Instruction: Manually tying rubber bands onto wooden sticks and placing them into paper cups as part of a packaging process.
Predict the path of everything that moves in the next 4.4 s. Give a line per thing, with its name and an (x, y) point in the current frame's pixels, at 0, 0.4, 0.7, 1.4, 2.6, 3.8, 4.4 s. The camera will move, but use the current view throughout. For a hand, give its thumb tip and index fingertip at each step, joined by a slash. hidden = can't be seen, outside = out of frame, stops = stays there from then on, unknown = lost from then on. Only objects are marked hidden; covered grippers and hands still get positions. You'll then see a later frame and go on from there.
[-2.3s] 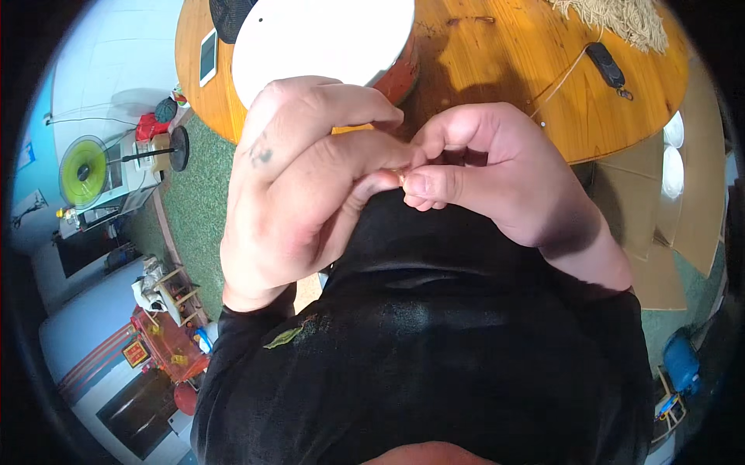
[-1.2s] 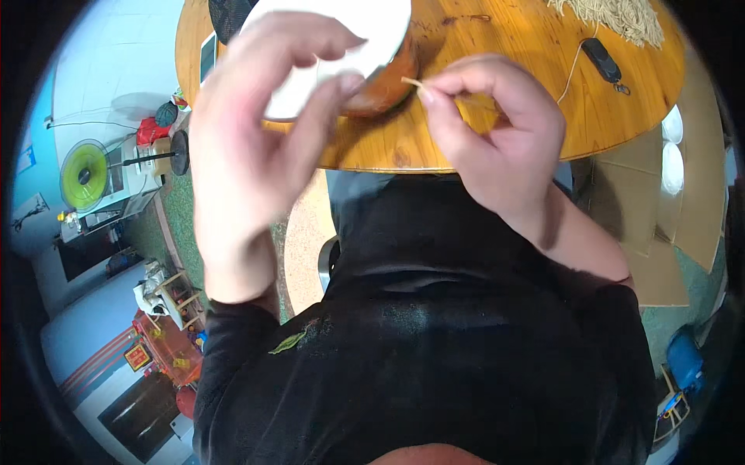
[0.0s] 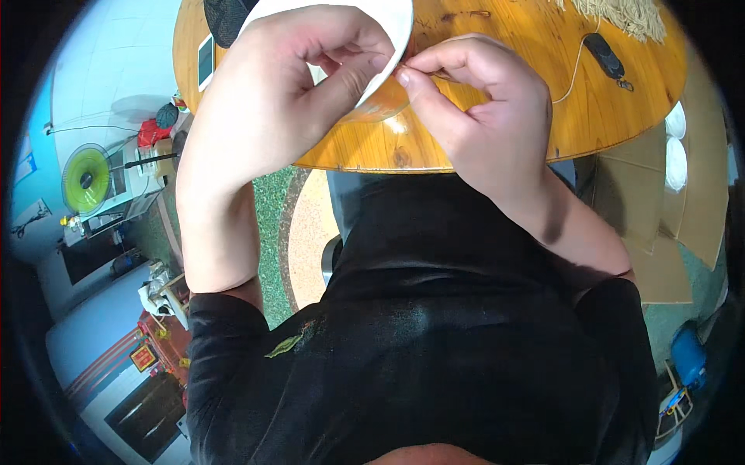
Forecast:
orange and white paper bucket: (333, 52) (332, 51) (322, 52) (304, 62) (280, 74) (306, 72) (297, 77)
piece of tan twine: (554, 102) (453, 86) (441, 78) (411, 91) (422, 8) (384, 50) (385, 39)
left hand: (369, 67)/(379, 55) (348, 59)/(356, 53) (342, 59)/(356, 47) (355, 58)/(366, 49) (364, 69)/(363, 55) (365, 45)/(371, 41) (371, 48)/(377, 46)
right hand: (407, 79)/(417, 73) (421, 90)/(427, 85) (421, 82)/(426, 78) (421, 95)/(419, 90) (431, 38)/outside (400, 65)/(398, 51) (395, 56)/(394, 44)

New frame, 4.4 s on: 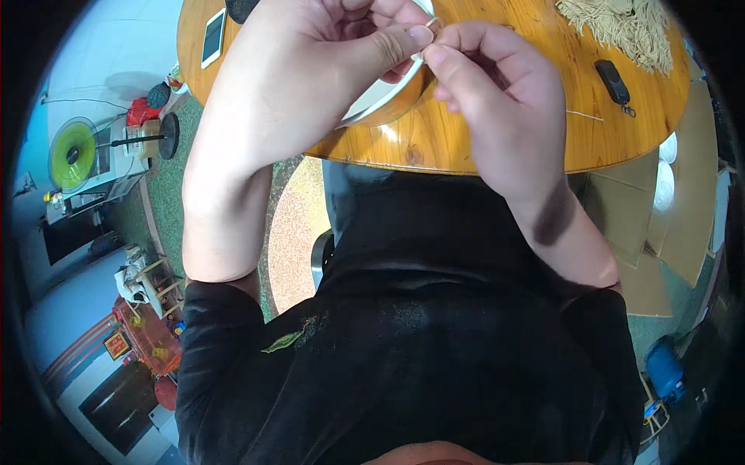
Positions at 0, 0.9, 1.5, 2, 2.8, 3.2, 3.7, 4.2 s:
orange and white paper bucket: (347, 52) (350, 49) (344, 47) (350, 48) (344, 36) (351, 38) (351, 34) (326, 62)
piece of tan twine: (433, 35) (430, 56) (424, 56) (432, 62) (425, 72) (419, 84) (444, 97) (455, 85)
left hand: (422, 40)/(426, 40) (401, 67)/(410, 51) (385, 60)/(387, 54) (370, 71)/(374, 62) (381, 103)/(387, 97) (394, 61)/(409, 32) (427, 71)/(451, 42) (443, 76)/(454, 48)
right hand: (438, 53)/(436, 42) (443, 71)/(436, 44) (436, 62)/(439, 56) (444, 63)/(465, 42) (429, 95)/(436, 76) (421, 96)/(424, 91) (472, 62)/(467, 54) (471, 50)/(457, 39)

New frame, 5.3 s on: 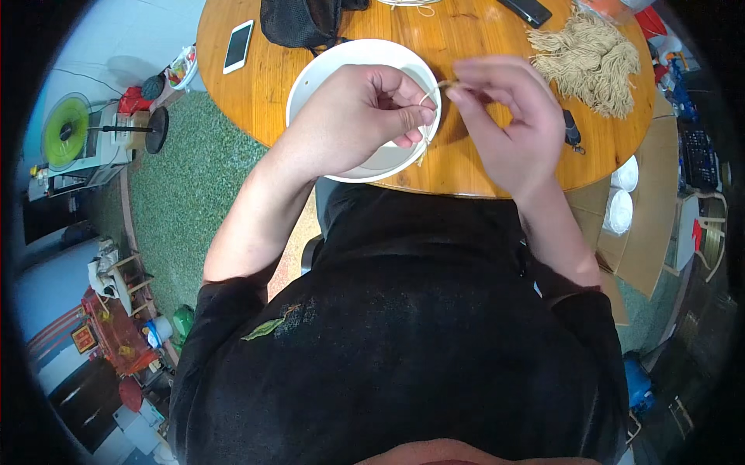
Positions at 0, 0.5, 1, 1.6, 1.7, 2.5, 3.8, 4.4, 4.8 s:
orange and white paper bucket: (364, 112) (365, 114) (375, 112) (380, 117) (377, 127) (380, 129) (381, 131) stops
piece of tan twine: (428, 99) (429, 134) (440, 128) (443, 128) (450, 134) (457, 138) (469, 142) (483, 135) (481, 138)
left hand: (430, 119)/(428, 116) (429, 124)/(427, 120) (430, 119)/(426, 117) (430, 123)/(423, 117) (436, 133)/(430, 128) (440, 133)/(435, 133) (469, 134)/(472, 123) (443, 156)/(439, 153) (444, 152)/(438, 152)
right hand: (448, 99)/(455, 79) (432, 159)/(433, 156) (450, 152)/(445, 148) (462, 145)/(464, 139) (470, 140)/(466, 135) (481, 140)/(470, 141) (460, 150)/(453, 154) (474, 147)/(457, 144) (470, 157)/(462, 152)

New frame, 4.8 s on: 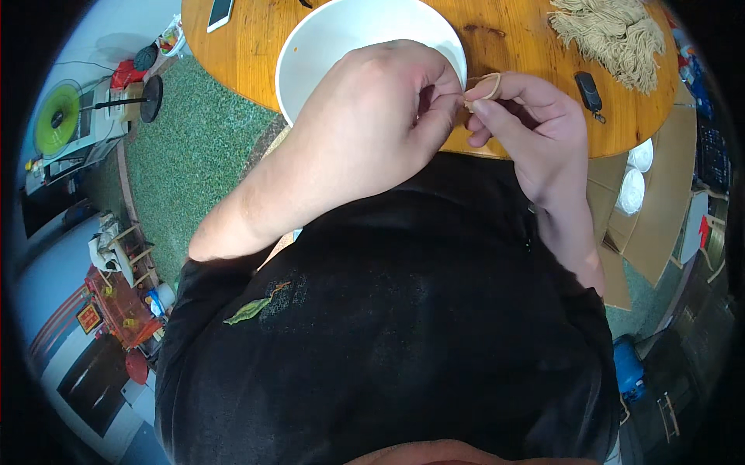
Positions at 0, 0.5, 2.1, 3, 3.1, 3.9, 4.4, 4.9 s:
orange and white paper bucket: (370, 79) (368, 81) (374, 76) (380, 65) (378, 65) (368, 42) (392, 48) (391, 28)
piece of tan twine: (494, 86) (483, 88) (490, 95) (491, 91) (489, 93) (458, 119) (410, 134) (404, 134)
left hand: (449, 99)/(441, 99) (449, 101)/(443, 101) (449, 96)/(448, 94) (445, 119)/(460, 94) (446, 127)/(460, 102) (423, 135)/(433, 118) (363, 138)/(374, 128) (384, 136)/(377, 127)
right hand: (479, 107)/(471, 101) (473, 107)/(478, 96) (479, 106)/(487, 98) (490, 104)/(488, 96) (488, 107)/(487, 100) (451, 137)/(486, 95) (450, 131)/(449, 128) (401, 150)/(411, 131)

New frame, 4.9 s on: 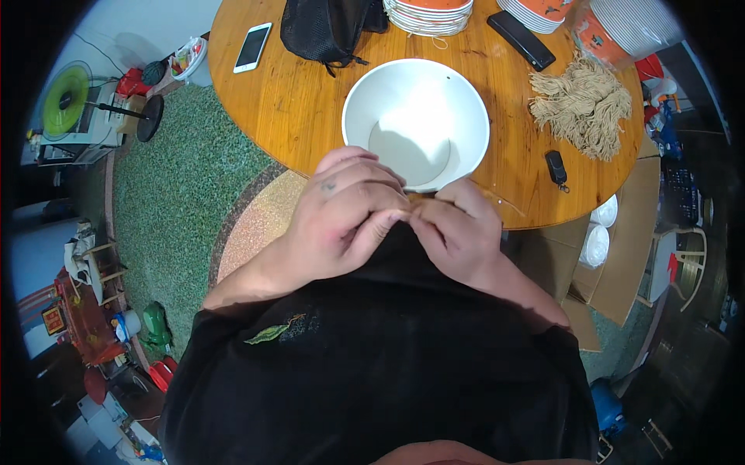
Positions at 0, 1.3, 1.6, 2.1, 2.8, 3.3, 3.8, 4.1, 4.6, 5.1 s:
orange and white paper bucket: (416, 126) (359, 121) (362, 119) (345, 114) (357, 121) (360, 118) (359, 118) (354, 117) stops
piece of tan twine: (412, 209) (377, 164) (438, 134) (399, 106) (423, 121) (422, 112) (406, 114) (409, 112) stops
left hand: (400, 210)/(396, 203) (304, 118)/(294, 106) (374, 164)/(349, 153) (377, 173)/(376, 153) (436, 182)/(427, 167) (421, 192)/(419, 185) (398, 155)/(394, 143) (380, 139)/(389, 126) (385, 143)/(388, 130) (387, 146)/(388, 138)
right hand: (406, 220)/(416, 206) (468, 230)/(463, 225) (506, 148)/(483, 139) (503, 122)/(481, 110) (468, 156)/(451, 136) (424, 201)/(429, 169) (425, 167)/(428, 163) (415, 157)/(419, 152) (411, 152)/(412, 144) (409, 153)/(412, 152)

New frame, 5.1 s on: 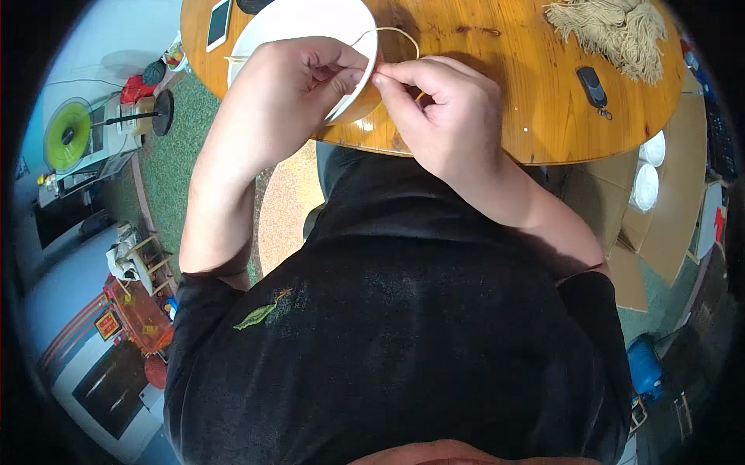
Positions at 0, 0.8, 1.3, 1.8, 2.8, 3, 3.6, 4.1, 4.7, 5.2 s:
orange and white paper bucket: (306, 60) (310, 58) (311, 62) (315, 61) (322, 59) (323, 58) (324, 59) (322, 73) (314, 76) (323, 69)
piece of tan twine: (375, 30) (387, 34) (386, 57) (396, 65) (380, 62) (404, 57) (406, 62) (401, 73) stops
left hand: (357, 79)/(360, 70) (360, 70)/(359, 70) (364, 67)/(360, 68) (376, 78)/(376, 72) (385, 73)/(384, 43) (388, 87)/(399, 54) (381, 79)/(393, 61) (385, 78)/(383, 82) (383, 74)/(385, 76) (358, 53)/(348, 53)
right hand: (383, 82)/(388, 80) (403, 71)/(415, 79) (401, 69)/(417, 41) (391, 75)/(406, 50) (401, 75)/(409, 48) (413, 68)/(418, 42) (407, 83)/(411, 56) (421, 74)/(419, 64) (412, 80)/(419, 78) (436, 87)/(436, 93)

